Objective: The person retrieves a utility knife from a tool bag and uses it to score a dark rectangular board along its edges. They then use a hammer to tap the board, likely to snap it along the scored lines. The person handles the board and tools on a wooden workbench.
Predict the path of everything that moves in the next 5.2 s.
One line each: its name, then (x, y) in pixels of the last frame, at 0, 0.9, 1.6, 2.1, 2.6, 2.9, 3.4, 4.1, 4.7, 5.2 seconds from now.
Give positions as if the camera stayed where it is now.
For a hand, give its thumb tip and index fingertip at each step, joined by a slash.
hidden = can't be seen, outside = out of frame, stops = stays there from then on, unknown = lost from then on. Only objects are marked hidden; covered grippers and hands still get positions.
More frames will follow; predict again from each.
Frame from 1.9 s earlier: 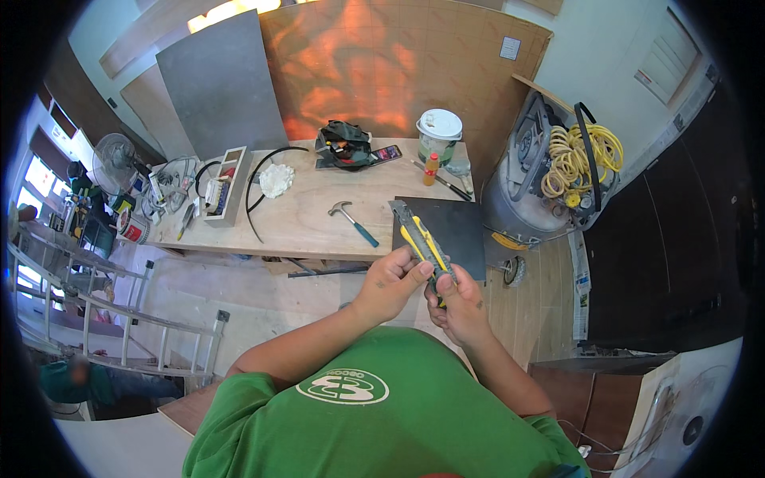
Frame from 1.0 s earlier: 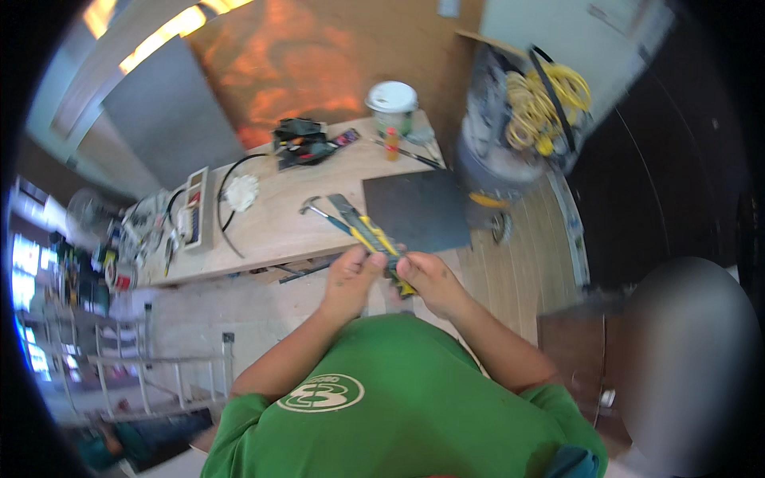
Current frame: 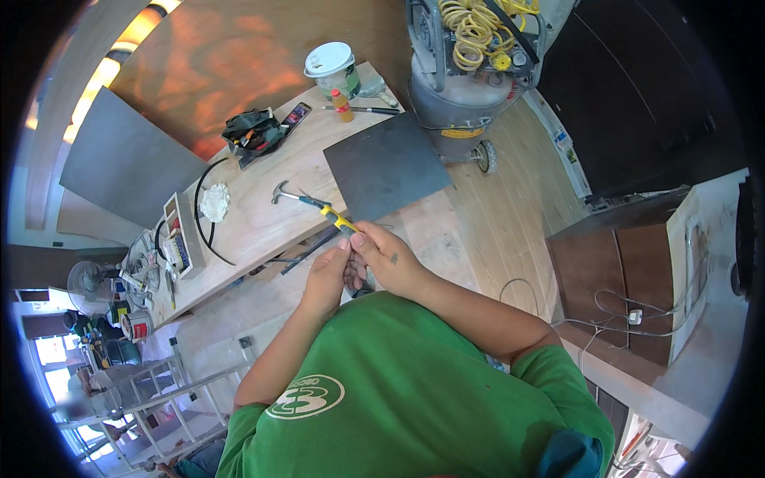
yellow and gray utility knife: (343, 223) (351, 218) (354, 221) (353, 220) (354, 234) (358, 234) (371, 232) (465, 243) (494, 249) (513, 231)
small dark laminated plywood board: (387, 168) (387, 168) (387, 168) (387, 168) (387, 168) (387, 168) (387, 168) (387, 168) (368, 158) (372, 145)
left hand: (350, 243)/(359, 254) (354, 239)/(366, 257) (361, 239)/(361, 250) (362, 233)/(372, 253) (371, 257)/(356, 258) (373, 257)/(358, 256) (387, 257)/(377, 248) (344, 270)/(343, 273) (368, 214)/(369, 216) (361, 205)/(361, 205)
right hand: (355, 234)/(349, 247) (364, 229)/(356, 231) (371, 218)/(355, 236) (369, 223)/(360, 238) (368, 228)/(364, 248) (372, 228)/(366, 248) (383, 228)/(375, 246) (459, 253)/(459, 248) (492, 266)/(497, 261) (513, 248)/(518, 243)

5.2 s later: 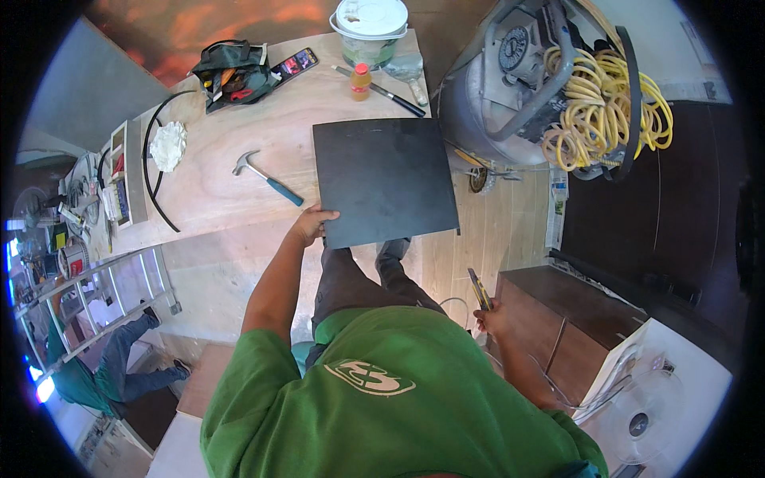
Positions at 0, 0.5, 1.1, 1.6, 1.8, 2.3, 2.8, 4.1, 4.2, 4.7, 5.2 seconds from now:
yellow and gray utility knife: (482, 296) (484, 299) (470, 302) (451, 299) (448, 278) (431, 211) (424, 199) (420, 195) (421, 196) (423, 204) (424, 195)
small dark laminated plywood board: (385, 182) (406, 179) (471, 190) (475, 185) (459, 185) (474, 185) (506, 192) (495, 188) stops
left hand: (338, 214)/(337, 206) (364, 208)/(361, 193) (358, 203)/(350, 188) (341, 207)/(336, 195) (328, 204)/(325, 192) (356, 194)/(364, 173) (412, 193)/(415, 181) stops
right hand: (474, 313)/(481, 308) (475, 312)/(482, 307) (473, 301)/(468, 313) (451, 300)/(448, 308) (448, 281)/(443, 289) (433, 215)/(428, 220) (426, 202)/(421, 210) (422, 200)/(420, 208) (423, 200)/(421, 208) (425, 210)/(422, 216) (426, 202)/(422, 209)

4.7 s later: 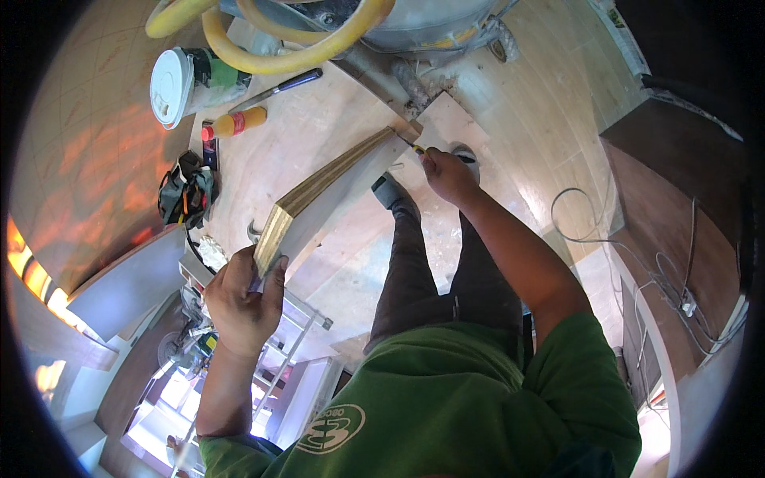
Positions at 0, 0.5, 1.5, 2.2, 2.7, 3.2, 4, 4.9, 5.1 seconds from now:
yellow and gray utility knife: (418, 149) (409, 141) (414, 141) (419, 148) (405, 137) (416, 144) (409, 137) (449, 136) (459, 133)
right hand: (423, 156)/(430, 161) (415, 148)/(421, 155) (417, 148)/(425, 157) (422, 152)/(430, 160) (409, 144)/(417, 151) (418, 148)/(427, 157) (414, 144)/(423, 149) (451, 142)/(455, 155) (453, 146)/(456, 157)

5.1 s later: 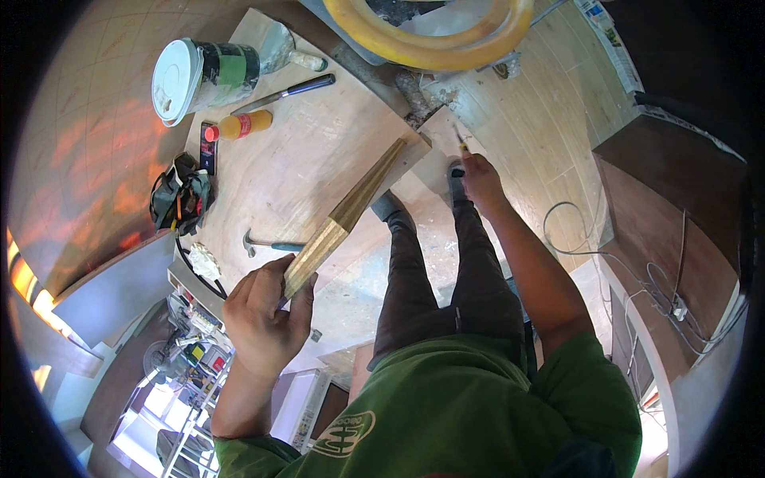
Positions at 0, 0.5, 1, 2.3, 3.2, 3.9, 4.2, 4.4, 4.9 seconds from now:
yellow and gray utility knife: (464, 148) (494, 198) (506, 231) (506, 236) (528, 246) (562, 228) (570, 246) (566, 248) (515, 223)
small dark laminated plywood board: (342, 220) (293, 196) (286, 187) (293, 194) (303, 213) (311, 261) (280, 258) (264, 291) (301, 266)
left hand: (309, 278)/(290, 266) (236, 213)/(218, 210) (224, 193)/(211, 190) (232, 197)/(214, 197) (249, 222)/(228, 223) (314, 278)/(294, 272) (253, 284)/(235, 281) (216, 314)/(218, 306) (265, 307)/(269, 304)
right hand: (458, 161)/(459, 172) (489, 208)/(495, 185) (497, 232)/(497, 200) (495, 232)/(485, 203) (517, 229)/(508, 233) (550, 226)/(553, 228) (559, 240)/(562, 240) (554, 240)/(558, 241) (500, 238)/(509, 233)

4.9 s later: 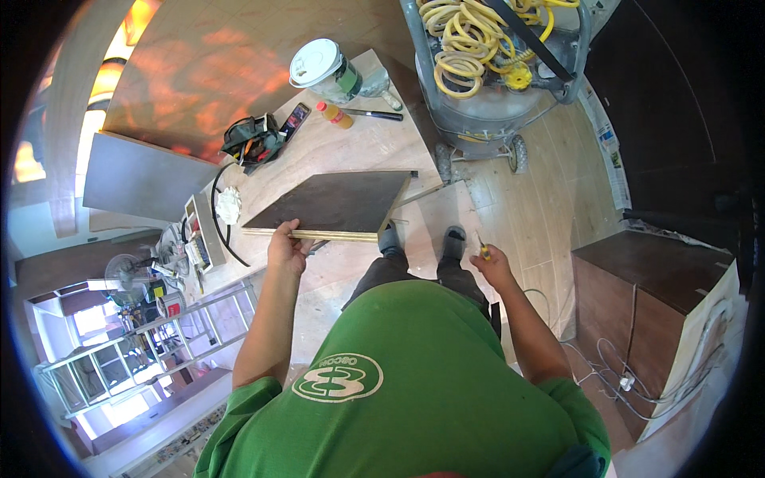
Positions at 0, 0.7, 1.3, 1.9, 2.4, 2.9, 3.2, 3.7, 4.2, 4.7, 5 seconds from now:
yellow and gray utility knife: (484, 251) (430, 184) (424, 171) (466, 227) (428, 190) (428, 185) (428, 184) (426, 182) (427, 182) (431, 185) (426, 181)
small dark laminated plywood board: (335, 206) (349, 204) (339, 200) (373, 176) (368, 163) (363, 160) stops
left hand: (294, 219)/(296, 221) (320, 208)/(325, 210) (336, 207)/(339, 218) (342, 194)/(335, 186) (325, 179)/(319, 171) (320, 173)/(317, 164) (321, 172)/(315, 162) (318, 172)/(313, 162) (319, 173)/(314, 162) stops
right hand: (471, 258)/(478, 258) (412, 197)/(414, 178) (407, 184)/(408, 167) (455, 222)/(461, 218) (428, 197)/(431, 185) (428, 192)/(430, 181) (430, 192)/(432, 180) (429, 189)/(429, 178) (429, 191)/(428, 178) (434, 195)/(434, 183) (428, 189)/(428, 176)

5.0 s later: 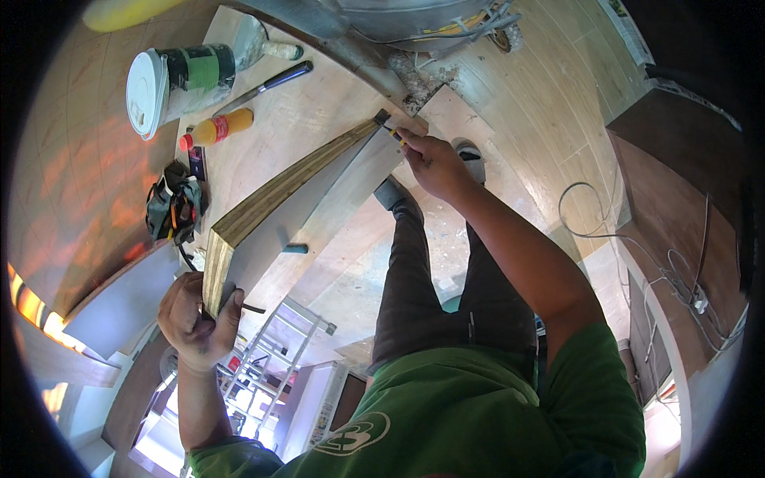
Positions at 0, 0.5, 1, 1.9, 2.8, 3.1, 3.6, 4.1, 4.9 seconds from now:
yellow and gray utility knife: (399, 137) (407, 141) (406, 144) (405, 141) (402, 136) (407, 142) (412, 139) (412, 145) (416, 147)
right hand: (408, 149)/(398, 129) (413, 158)/(407, 135) (412, 156)/(409, 134) (413, 153)/(406, 130) (408, 149)/(404, 127) (416, 155)/(411, 133) (419, 156)/(416, 133) (419, 160)/(414, 138) (421, 161)/(417, 140)

